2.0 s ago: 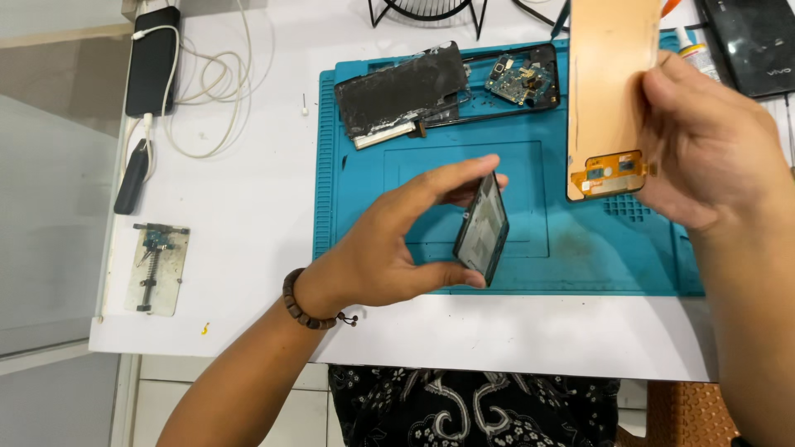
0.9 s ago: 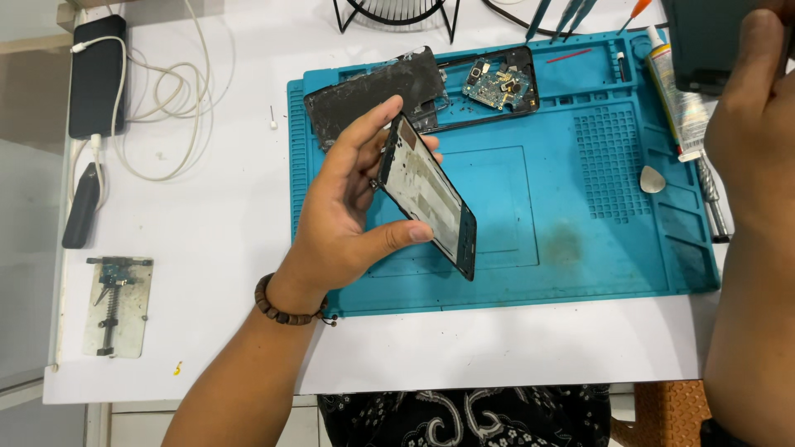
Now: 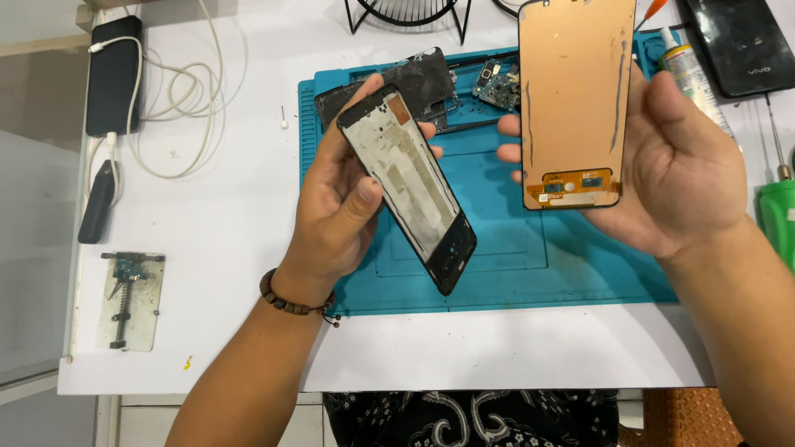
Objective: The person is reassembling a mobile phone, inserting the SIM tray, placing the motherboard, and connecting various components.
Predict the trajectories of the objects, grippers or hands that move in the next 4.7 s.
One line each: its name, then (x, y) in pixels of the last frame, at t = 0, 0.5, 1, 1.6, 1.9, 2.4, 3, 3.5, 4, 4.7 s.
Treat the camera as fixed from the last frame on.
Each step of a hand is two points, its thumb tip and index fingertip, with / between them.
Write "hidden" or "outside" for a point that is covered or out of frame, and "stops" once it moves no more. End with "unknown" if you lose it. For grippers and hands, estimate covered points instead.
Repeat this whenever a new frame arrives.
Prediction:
black phone midframe: (407, 186) (419, 180) (441, 190) stops
phone screen with copper backing: (575, 103) (570, 133) (502, 177) (485, 178) (482, 176) (478, 179) (472, 183) (469, 184) (464, 187) (461, 190)
left hand: (377, 195)/(377, 91) (393, 194)/(385, 95) (429, 219)/(411, 121) (439, 224)/(419, 127) (438, 226)/(418, 129) (441, 232)/(419, 133) (451, 241)/(423, 142) (452, 243)/(424, 146) (457, 248)/(429, 150) (453, 251)/(432, 153)
right hand: (664, 88)/(571, 66) (584, 180)/(545, 107) (494, 245)/(518, 140) (481, 256)/(508, 148) (478, 258)/(505, 150) (476, 261)/(500, 151) (470, 264)/(494, 157) (469, 261)/(490, 160) (470, 268)/(482, 166) (473, 270)/(475, 173)

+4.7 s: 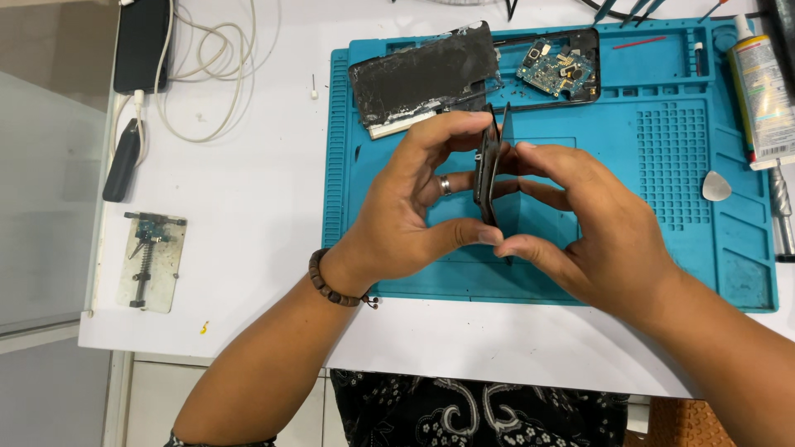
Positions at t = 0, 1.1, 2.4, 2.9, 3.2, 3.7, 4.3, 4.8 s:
black phone midframe: (486, 174) (485, 176) (486, 175) (486, 173) (483, 168) (506, 169) (509, 182) (493, 193)
phone screen with copper backing: (506, 176) (503, 177) (500, 177) (492, 176) (488, 170) (509, 168) (510, 181) (493, 193)
left hand: (495, 240)/(482, 132) (492, 239)/(481, 132) (498, 242)/(490, 136) (500, 247)/(493, 137) (499, 240)/(491, 130) (469, 181)/(480, 164) (440, 161)/(443, 141) (428, 159)/(421, 140)
right hand: (510, 262)/(524, 158) (509, 259)/(523, 159) (504, 259)/(512, 165) (501, 258)/(510, 167) (493, 263)/(514, 166) (494, 221)/(525, 152) (565, 196)/(559, 190) (561, 210)/(549, 203)

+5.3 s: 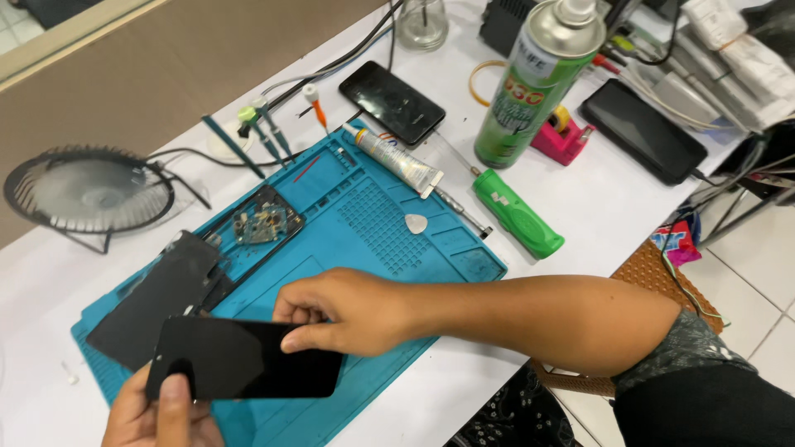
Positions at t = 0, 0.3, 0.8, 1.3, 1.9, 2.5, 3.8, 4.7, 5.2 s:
black phone midframe: (246, 360) (252, 379) (253, 383) (255, 386) (251, 378) (244, 360) (202, 358) (228, 350) (244, 351)
phone screen with copper backing: (246, 360) (252, 379) (253, 383) (255, 386) (251, 378) (244, 360) (202, 356) (228, 350) (244, 351)
left hand: (173, 388)/(175, 358) (190, 391)/(198, 376) (197, 394)/(200, 389) (185, 398)/(203, 399) (204, 392)/(205, 389) (216, 390)/(215, 374) (149, 404)/(142, 359) unknown
right hand: (289, 353)/(288, 344) (277, 365)/(276, 367) (295, 365)/(296, 370) (297, 361)/(304, 367) (297, 353)/(297, 363) (285, 341)/(285, 348) (285, 354)/(271, 325) (287, 313)/(309, 300) (295, 299)/(304, 294)

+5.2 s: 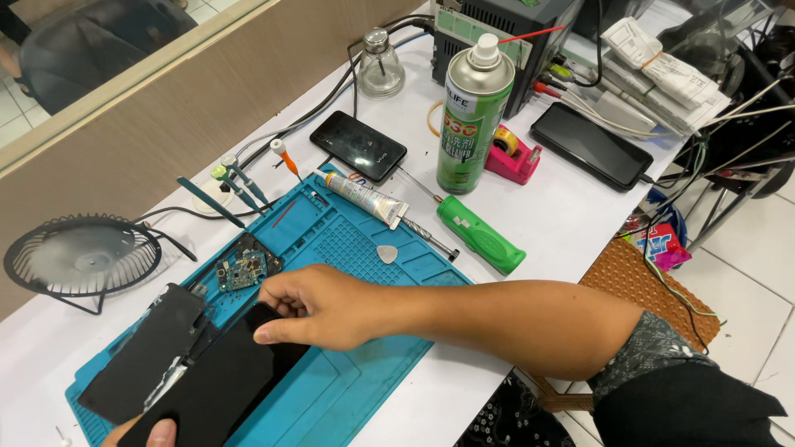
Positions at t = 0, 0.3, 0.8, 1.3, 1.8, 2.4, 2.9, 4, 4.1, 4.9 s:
black phone midframe: (219, 389) (215, 399) (212, 392) (211, 394) (209, 397) (212, 393) (179, 408) (227, 408) (230, 412) (204, 391)
phone screen with copper backing: (219, 389) (215, 399) (214, 394) (214, 396) (210, 398) (211, 392) (177, 407) hidden hidden hidden
right hand: (265, 336)/(276, 330) (253, 350)/(270, 339) (269, 330)/(280, 330) (272, 330)/(283, 331) (269, 332)/(286, 334) (268, 323)/(290, 331) (267, 350)/(225, 335) (276, 376)/(275, 370) (278, 372)/(277, 368) (263, 380)/(269, 376)

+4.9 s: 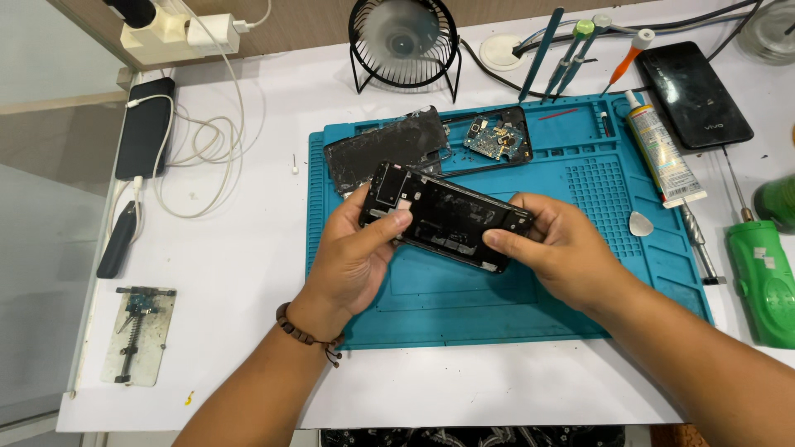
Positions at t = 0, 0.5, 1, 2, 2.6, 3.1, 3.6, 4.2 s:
black phone midframe: (445, 217) (409, 221) (421, 236) (432, 250) stops
left hand: (410, 221)/(408, 187) (404, 216)/(399, 184) (425, 234)/(420, 210) (437, 248)/(441, 227) (441, 245)/(445, 223) (439, 245)/(444, 226) (439, 246)/(443, 228) (437, 245)/(442, 233)
right hand: (483, 244)/(491, 246) (488, 244)/(482, 223) (519, 173)/(520, 153) (504, 221)/(499, 213) (492, 225)/(482, 216) (493, 223)/(488, 220) (501, 223)/(489, 221) (504, 228)/(483, 221)

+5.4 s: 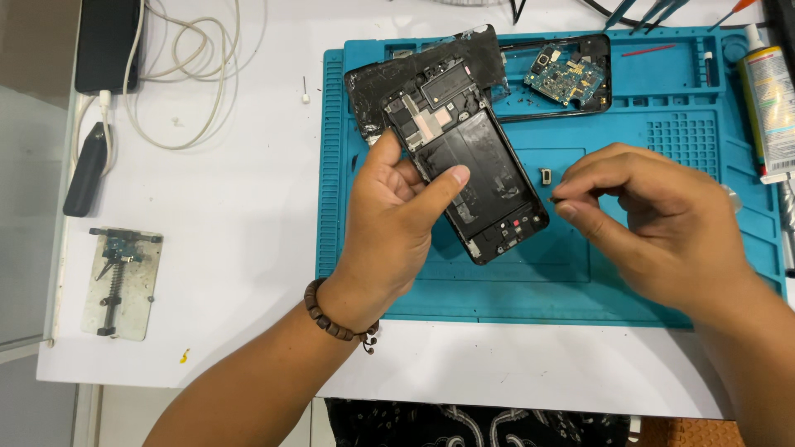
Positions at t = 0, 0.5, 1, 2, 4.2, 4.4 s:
black phone midframe: (467, 168) (468, 162) (493, 180) (522, 213) hidden (479, 216)
tiny black phone component: (554, 199) (568, 188) (590, 168) (611, 174) (640, 178) (632, 186)
left hand: (464, 176)/(445, 126) (460, 169)/(447, 126) (484, 192)/(484, 143) (521, 223)/(505, 165) unknown
right hand: (565, 216)/(563, 202) (577, 202)/(576, 190) (602, 177)/(605, 164) (631, 182)/(612, 168) (641, 195)/(638, 182) (633, 201)/(629, 195)

